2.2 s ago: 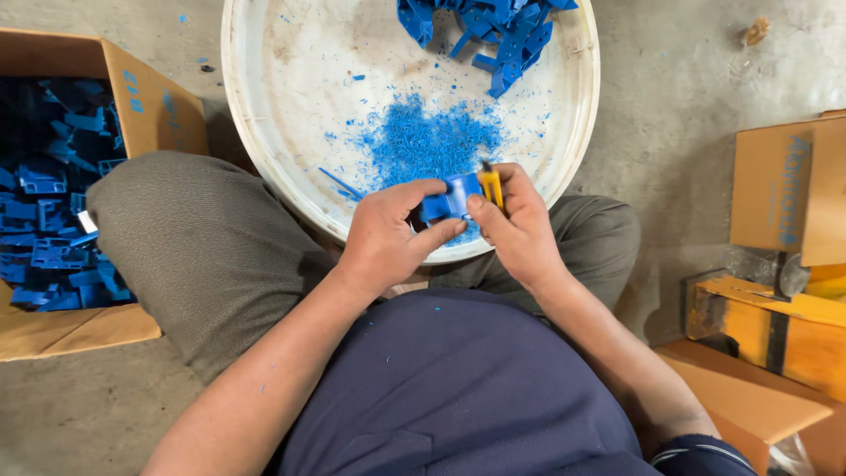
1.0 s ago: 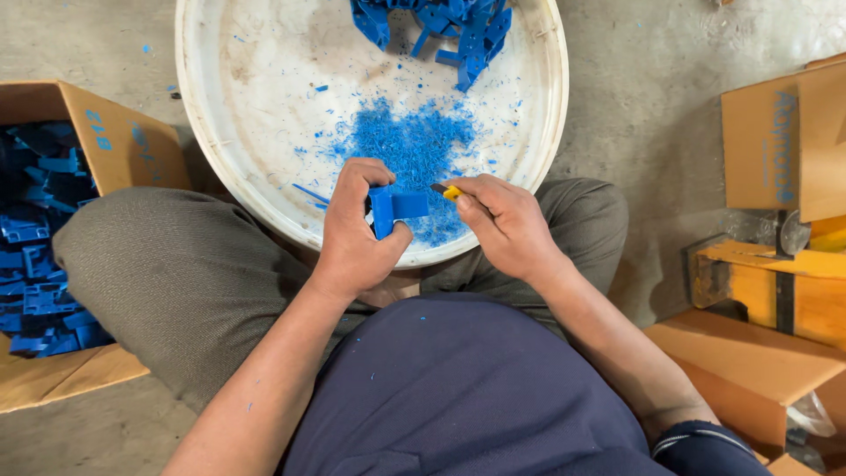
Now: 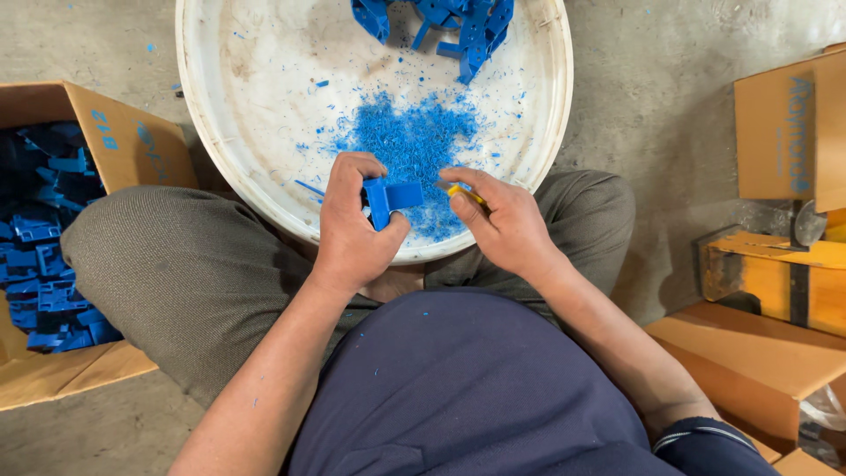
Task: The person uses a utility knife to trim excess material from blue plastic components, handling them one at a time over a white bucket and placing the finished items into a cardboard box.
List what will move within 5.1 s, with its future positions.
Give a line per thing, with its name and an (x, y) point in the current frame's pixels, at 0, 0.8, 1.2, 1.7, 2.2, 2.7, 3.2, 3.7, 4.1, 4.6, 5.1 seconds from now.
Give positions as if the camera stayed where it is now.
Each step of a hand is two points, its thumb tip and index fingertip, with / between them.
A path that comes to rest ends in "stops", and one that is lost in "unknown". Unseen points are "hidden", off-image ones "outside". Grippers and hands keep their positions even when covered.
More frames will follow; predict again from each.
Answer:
yellow utility knife: (464, 196) (469, 189) (461, 206) (458, 215) (462, 218) (452, 216) (448, 223) (446, 227) (445, 227) (474, 224) (496, 223)
blue plastic component: (389, 200) (391, 201) (389, 210) (397, 218) (398, 224) (397, 233) (400, 239) (400, 239) (399, 237) (157, 236) hidden
left hand: (394, 213)/(379, 177) (412, 217)/(394, 185) (399, 213)/(392, 185) (404, 225)/(402, 196) (401, 218)/(408, 200) (386, 202)/(413, 197) (395, 203)/(418, 202) (395, 204)/(417, 204) (395, 202)/(418, 202) (135, 236)/(126, 207) (190, 74)/outside
right hand: (454, 203)/(448, 181) (444, 197)/(452, 192) (436, 221)/(430, 193) (436, 227)/(425, 211) (447, 218)/(430, 213) (437, 227)/(431, 211) (418, 241)/(438, 225) (417, 239)/(443, 231) (415, 236)/(449, 236) (468, 191)/(451, 188) (491, 184)/(480, 165)

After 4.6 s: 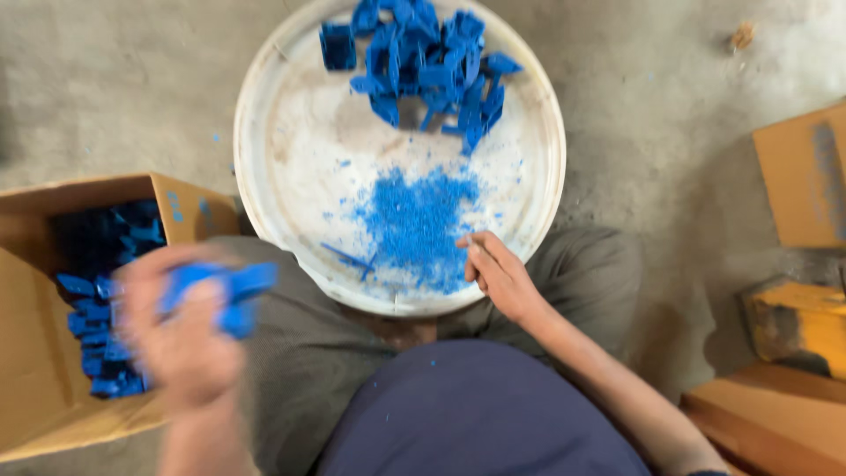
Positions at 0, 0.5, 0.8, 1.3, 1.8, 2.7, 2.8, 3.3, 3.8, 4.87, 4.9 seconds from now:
yellow utility knife: (484, 281) (508, 279) (508, 276) (504, 272) (466, 247) (432, 244) (432, 245) (428, 248) stops
blue plastic component: (337, 46) (337, 46) (337, 46) (318, 69) (420, 243) (390, 257) (392, 258) (393, 257) (397, 254) (406, 255) (406, 255)
left hand: (208, 292)/(203, 271) (254, 174)/(216, 126) (326, 74)/(292, 51) (305, 68)/(304, 58) (408, 217)/(417, 212) (412, 204)/(410, 205) stops
right hand: (475, 251)/(461, 249) (500, 245)/(490, 228) (502, 260)/(490, 243) (500, 259)/(489, 240) (471, 252)/(457, 240) (395, 288)/(426, 244) (395, 287)/(425, 244) (392, 285)/(426, 248) (392, 288)/(428, 254) stops

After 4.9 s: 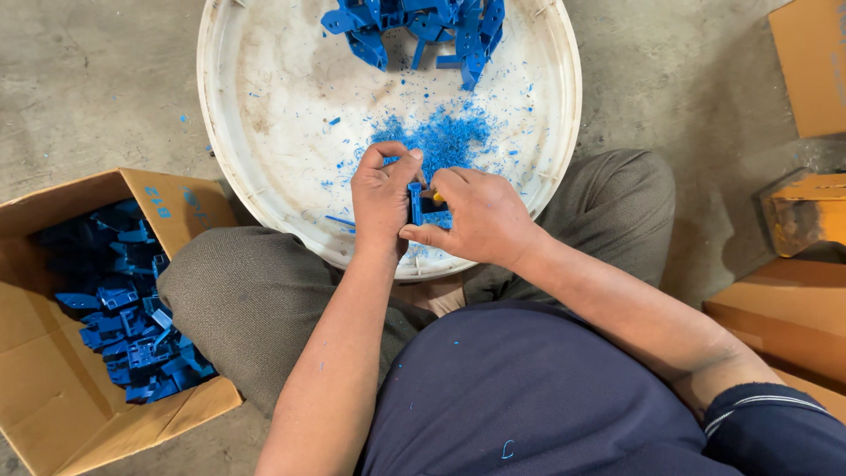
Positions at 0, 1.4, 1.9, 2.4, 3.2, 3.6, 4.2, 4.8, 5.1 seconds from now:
yellow utility knife: (440, 198) (435, 203) (436, 205) (436, 214) (460, 191) (460, 174) (454, 177) (447, 195) (457, 197)
blue plastic component: (420, 206) (419, 206) (417, 204) (415, 202) (421, 187) (427, 183) (429, 191) stops
left hand: (417, 153)/(407, 152) (418, 156)/(409, 154) (412, 154)/(404, 153) (414, 153)/(405, 151) (403, 154)/(414, 160) (408, 147)/(423, 178) (410, 147)/(421, 177) (416, 150)/(425, 179) (419, 151)/(419, 184)
right hand: (406, 237)/(441, 200) (403, 235)/(443, 210) (402, 236)/(438, 211) (402, 234)/(439, 218) (431, 200)/(452, 197) (425, 208)/(455, 175) (419, 235)/(454, 176) (411, 235)/(457, 201) (425, 209)/(463, 211)

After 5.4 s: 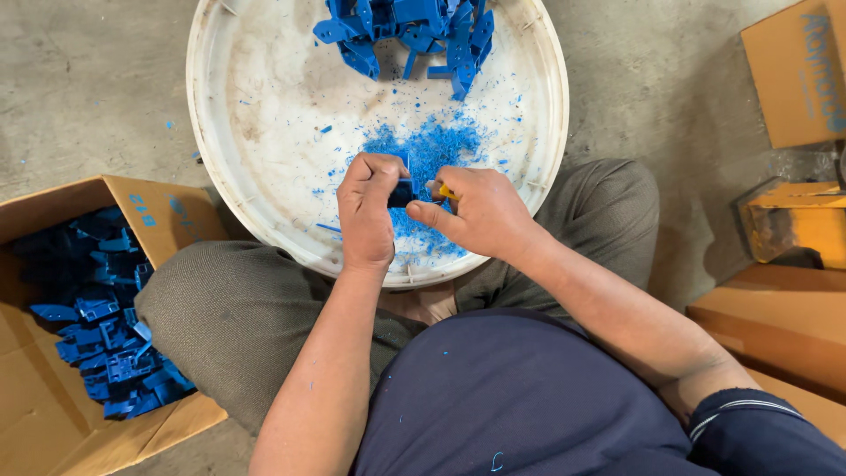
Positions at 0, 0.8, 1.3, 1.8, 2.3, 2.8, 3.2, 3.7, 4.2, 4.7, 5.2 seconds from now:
yellow utility knife: (447, 193) (437, 199) (436, 205) (414, 214) (416, 214) (414, 217) (452, 204) (420, 202) (443, 192) (434, 197) (428, 205)
left hand: (389, 168)/(394, 178) (401, 188)/(392, 191) (390, 158)/(385, 179) (382, 155)/(379, 182) (387, 155)/(382, 182) (390, 156)/(383, 183) (390, 157)/(382, 185) (384, 154)/(382, 183) (396, 152)/(397, 181) stops
right hand: (412, 215)/(443, 201) (406, 210)/(444, 210) (415, 216)/(434, 216) (416, 220)/(413, 211) (413, 220)/(416, 213) (413, 221)/(416, 213) (413, 221)/(416, 208) (423, 199)/(416, 195) (410, 237)/(431, 191) (404, 250)/(432, 196) (399, 251)/(433, 208)

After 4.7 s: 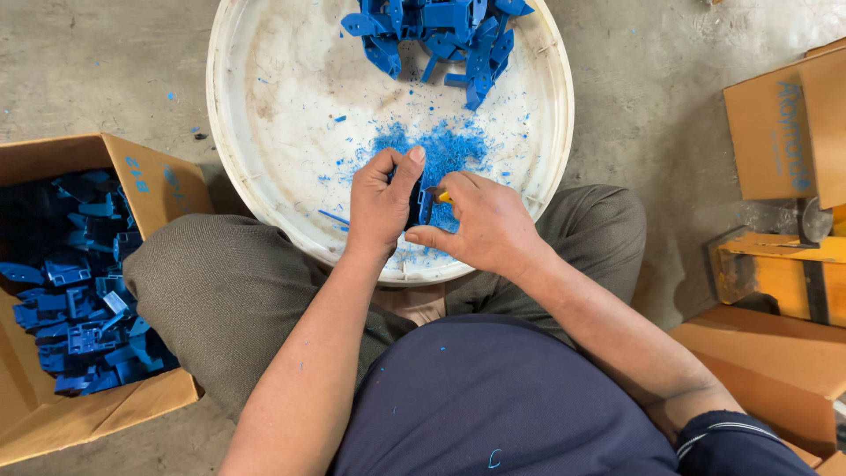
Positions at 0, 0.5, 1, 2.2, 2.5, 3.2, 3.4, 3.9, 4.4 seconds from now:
yellow utility knife: (446, 197) (438, 205) (436, 219) (438, 216) (439, 222) (444, 200) (444, 201) (440, 202) (441, 224)
left hand: (419, 154)/(411, 185) (417, 151)/(408, 185) (411, 147)/(403, 183) (411, 148)/(403, 183) (401, 144)/(399, 180) (405, 146)/(399, 173) (405, 147)/(401, 172) stops
right hand: (410, 244)/(443, 196) (404, 246)/(442, 209) (402, 239)/(437, 220) (399, 239)/(444, 220) (401, 236)/(442, 225) (407, 224)/(440, 202) (406, 226)/(442, 204) (405, 225)/(440, 205) (407, 235)/(444, 236)

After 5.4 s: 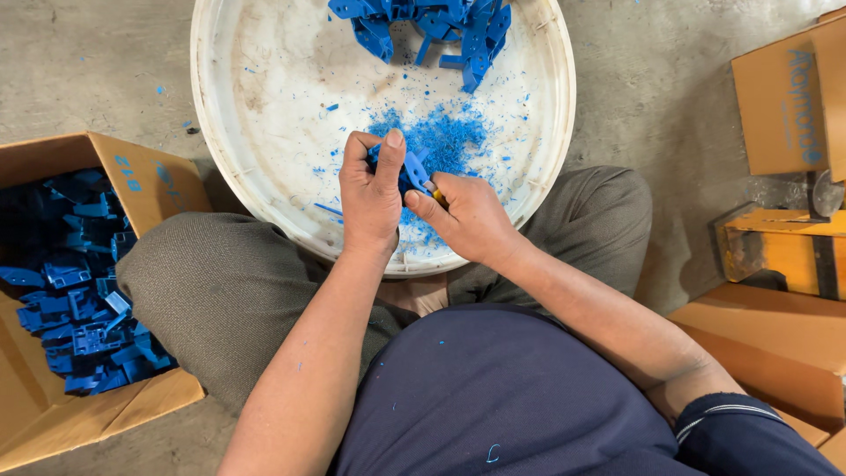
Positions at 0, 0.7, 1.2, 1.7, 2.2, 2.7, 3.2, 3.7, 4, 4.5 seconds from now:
yellow utility knife: (438, 196) (441, 159) (442, 181) (444, 204) (460, 191) (446, 201) (445, 212) (460, 182) (452, 187) (448, 183)
blue plastic component: (411, 173) (411, 184) (406, 185) (406, 185) (403, 175) (415, 191) (410, 186) (418, 183) (413, 186) (417, 198)
left hand: (396, 136)/(389, 158) (396, 135)/(397, 164) (392, 135)/(392, 164) (390, 132)/(391, 160) (379, 133)/(388, 146) (392, 141)/(397, 165) (386, 141)/(393, 157) (409, 152)/(390, 159) (415, 151)/(406, 159) (412, 156)/(405, 165)
right hand: (407, 200)/(439, 212) (431, 157)/(444, 158) (427, 204)/(438, 204) (413, 230)/(416, 178) (418, 217)/(436, 179) (411, 222)/(448, 203) (413, 228)/(451, 222) (437, 190)/(446, 194) (422, 206)/(438, 188) (409, 241)/(442, 182)

